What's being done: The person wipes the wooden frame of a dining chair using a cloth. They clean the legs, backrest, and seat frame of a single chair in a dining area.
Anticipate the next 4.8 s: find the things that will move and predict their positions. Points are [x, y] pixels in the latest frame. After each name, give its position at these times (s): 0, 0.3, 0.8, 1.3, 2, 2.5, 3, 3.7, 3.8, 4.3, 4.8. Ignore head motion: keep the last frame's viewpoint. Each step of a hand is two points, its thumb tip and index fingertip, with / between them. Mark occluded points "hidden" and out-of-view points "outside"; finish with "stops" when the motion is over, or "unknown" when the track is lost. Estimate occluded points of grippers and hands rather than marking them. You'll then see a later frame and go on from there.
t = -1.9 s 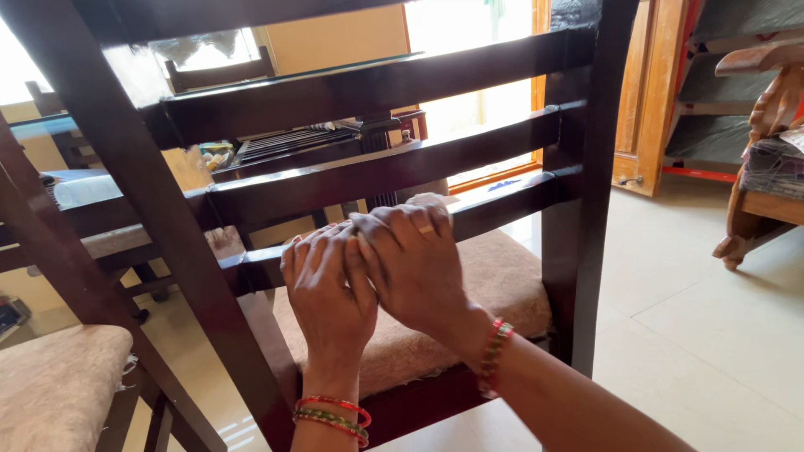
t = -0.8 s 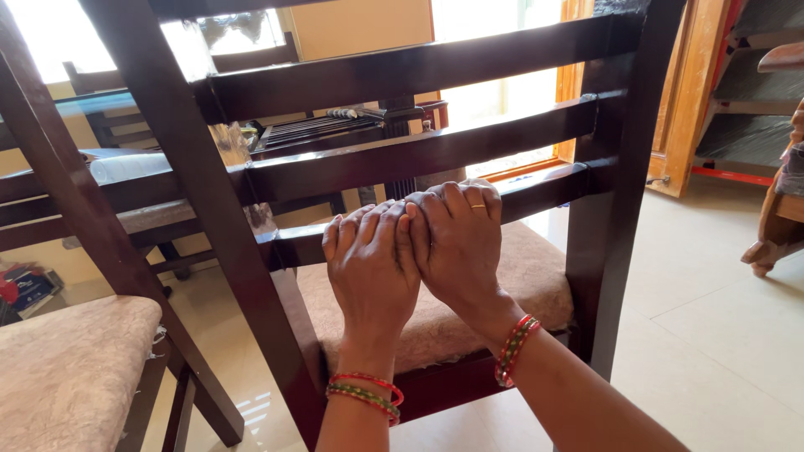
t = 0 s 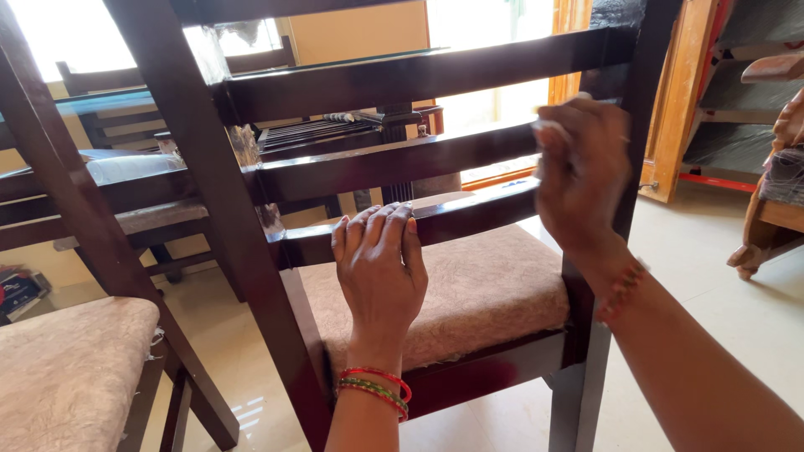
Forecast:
small whitish cloth: [553, 126] [444, 121] [413, 123] [520, 115] [438, 138] [439, 139] [482, 130] [427, 139] [464, 132] [520, 119] [514, 99]
left hand: [408, 219]/[407, 208] [405, 218]/[404, 208] [374, 159]/[369, 148] [381, 157]/[372, 142] [330, 160]/[331, 158] [334, 161]/[334, 162] [333, 159]/[333, 162] [332, 160]/[332, 160] [331, 159]/[332, 160] [329, 158]/[330, 163] [331, 161]/[334, 167]
right hand: [539, 131]/[535, 124] [427, 131]/[437, 137] [397, 122]/[400, 120] [502, 115]/[500, 120] [420, 142]/[436, 137] [428, 151]/[435, 144] [463, 127]/[473, 130] [407, 154]/[422, 146] [445, 141]/[457, 139] [503, 114]/[511, 120] [345, 162]/[361, 154]

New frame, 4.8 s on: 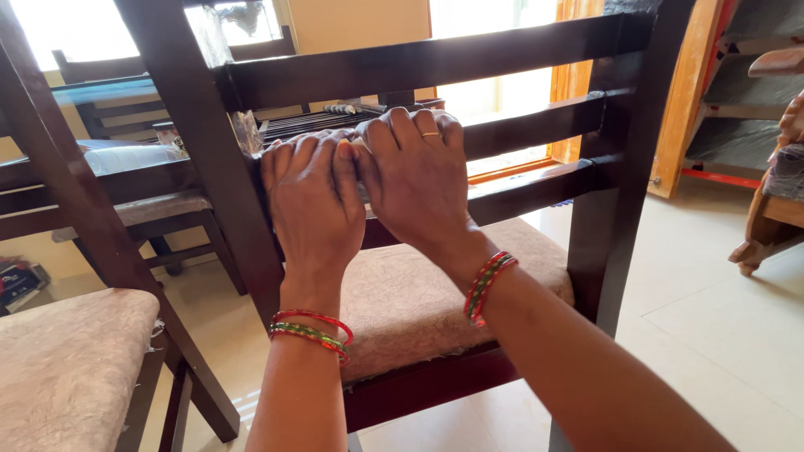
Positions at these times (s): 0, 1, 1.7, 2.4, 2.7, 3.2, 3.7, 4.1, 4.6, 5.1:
small whitish cloth: [531, 83] [518, 29] [433, 26] [516, 19] [527, 16] [545, 12] [422, 30] [542, 8] [417, 26] hidden
left hand: [343, 144]/[345, 152] [344, 142]/[345, 142] [342, 144]/[339, 133] [365, 121]/[356, 79] [390, 124]/[376, 74] [333, 62]/[305, 44] [399, 66]/[393, 44] [323, 50]/[319, 54] [372, 52]/[361, 33] [388, 61]/[380, 43]
right hand: [357, 146]/[372, 139] [503, 24]/[500, 40] [424, 35]/[435, 39] [503, 16]/[505, 29] [403, 42]/[415, 49] [559, 10]/[542, 25] [420, 37]/[424, 41] [547, 18]/[531, 26] [424, 34]/[428, 36] [479, 33]/[474, 42]

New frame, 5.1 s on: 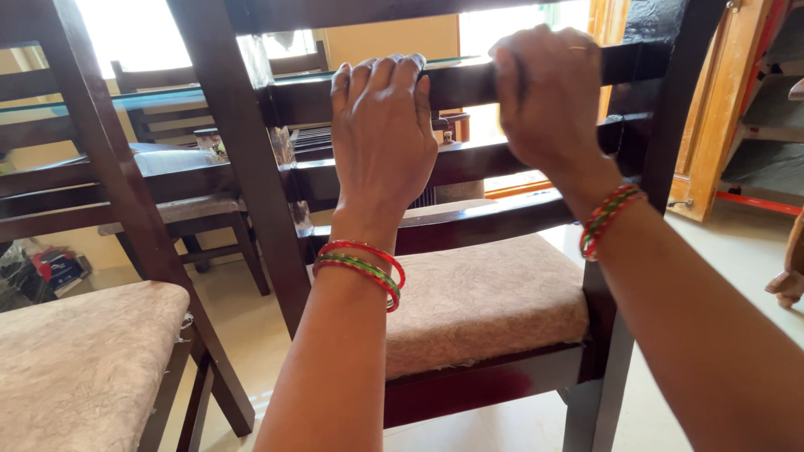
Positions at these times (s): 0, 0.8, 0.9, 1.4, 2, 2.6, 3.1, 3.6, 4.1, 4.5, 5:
small whitish cloth: hidden hidden hidden [545, 39] [562, 37] [580, 35] [574, 34] [568, 32] hidden hidden hidden
left hand: [423, 80]/[416, 62] [427, 74]/[421, 63] [428, 74]/[421, 64] [421, 72]/[414, 61] [423, 71]/[417, 64] [422, 72]/[418, 61] [426, 73]/[419, 65] [420, 79]/[415, 57] [363, 82]/[347, 72] [347, 78]/[345, 69] [350, 84]/[348, 67]
right hand: [510, 55]/[505, 63] [487, 60]/[488, 61] [451, 64]/[457, 67] [550, 51]/[539, 54] [459, 60]/[464, 60] [587, 48]/[571, 51] [454, 63]/[460, 63] [562, 39]/[556, 47] [575, 40]/[569, 51] [380, 69]/[391, 66] [493, 53]/[494, 58]

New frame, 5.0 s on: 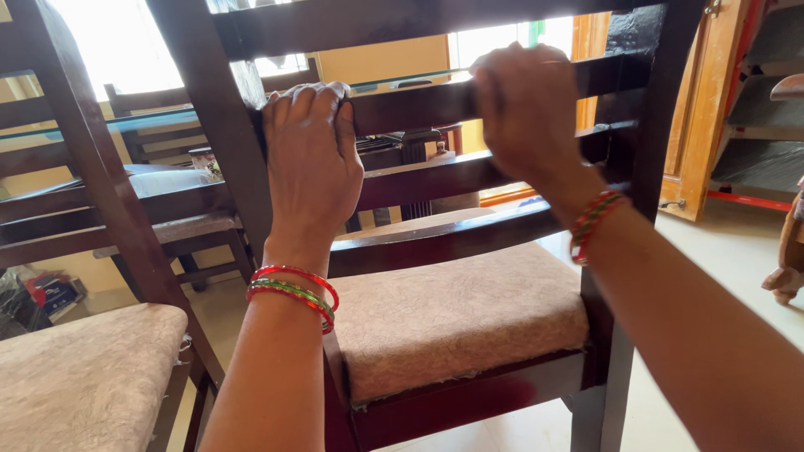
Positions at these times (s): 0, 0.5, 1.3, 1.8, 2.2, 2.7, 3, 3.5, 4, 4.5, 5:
small whitish cloth: hidden [501, 67] [548, 71] [445, 140] [506, 135] [540, 131] [502, 146] [556, 135] [497, 145] [497, 141] [570, 129]
left hand: [344, 106]/[342, 90] [382, 112]/[384, 81] [418, 132]/[398, 83] [411, 136]/[399, 82] [411, 140]/[401, 75] [421, 199]/[401, 157] [418, 184]/[410, 162] [421, 178]/[412, 159] stops
right hand: [481, 73]/[482, 76] [485, 75]/[482, 78] [515, 107]/[504, 63] [467, 165]/[437, 124] [484, 157]/[484, 143] [511, 141]/[512, 126] [423, 173]/[420, 150] [542, 138]/[535, 141] [460, 151]/[465, 156] [471, 154]/[473, 153] [546, 129]/[539, 141]

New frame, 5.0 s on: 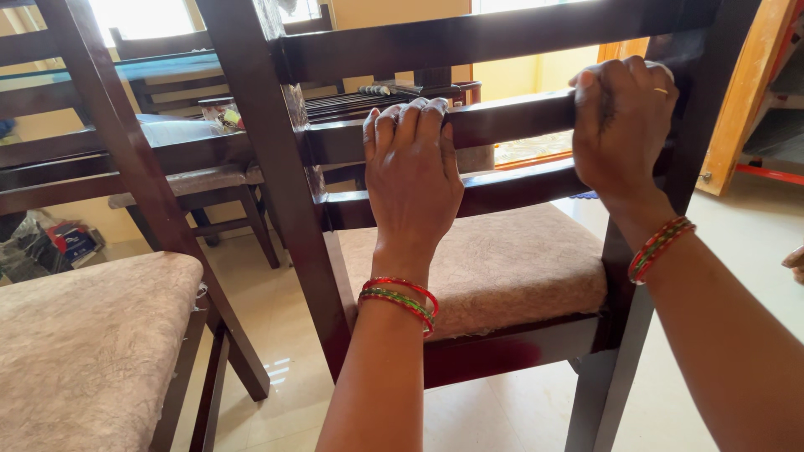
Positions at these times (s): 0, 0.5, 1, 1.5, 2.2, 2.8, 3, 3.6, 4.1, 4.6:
small whitish cloth: [616, 80] [526, 89] [577, 82] [579, 84] [553, 89] [538, 166] [499, 166] [595, 152] [501, 174] [516, 173]
left hand: [446, 125]/[439, 106] [443, 128]/[439, 105] [446, 125]/[440, 104] [446, 125]/[439, 105] [443, 130]/[439, 103] [451, 205]/[439, 153] [432, 220]/[423, 174] [434, 228]/[420, 185] [428, 229]/[419, 189] [425, 233]/[419, 187]
right hand: [588, 79]/[578, 94] [456, 111]/[463, 110] [554, 96]/[550, 101] [559, 88]/[560, 98] [530, 98]/[531, 104] [485, 184]/[484, 181] [430, 188]/[440, 189] [575, 147]/[580, 158] [438, 185]/[445, 179] [490, 179]/[499, 177]

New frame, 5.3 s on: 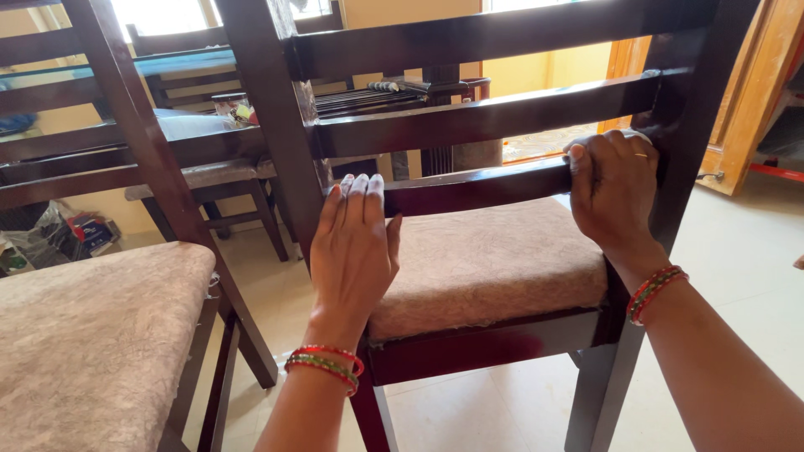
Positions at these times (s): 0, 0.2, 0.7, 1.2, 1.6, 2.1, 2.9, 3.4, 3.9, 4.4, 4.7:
small whitish cloth: [609, 143] [579, 151] [411, 168] [484, 158] [579, 150] [531, 157] [578, 151] [485, 208] [488, 265] [565, 254] [564, 254]
left hand: [403, 219]/[381, 178] [394, 221]/[374, 182] [369, 228]/[342, 179] [396, 226]/[377, 179] [434, 208]/[394, 176] [437, 200]/[435, 173] [440, 203]/[435, 175] [429, 210]/[434, 177] [441, 209]/[436, 177] [484, 261]/[452, 227] [447, 287]/[421, 270]
right hand: [575, 145]/[576, 161] [547, 150]/[554, 168] [355, 197]/[354, 180] [441, 176]/[456, 172] [570, 145]/[570, 156] [477, 162]/[484, 162] [564, 150]/[568, 165] [472, 228]/[467, 216] [468, 278]/[471, 268] [561, 254]/[561, 251] [559, 255]/[559, 252]

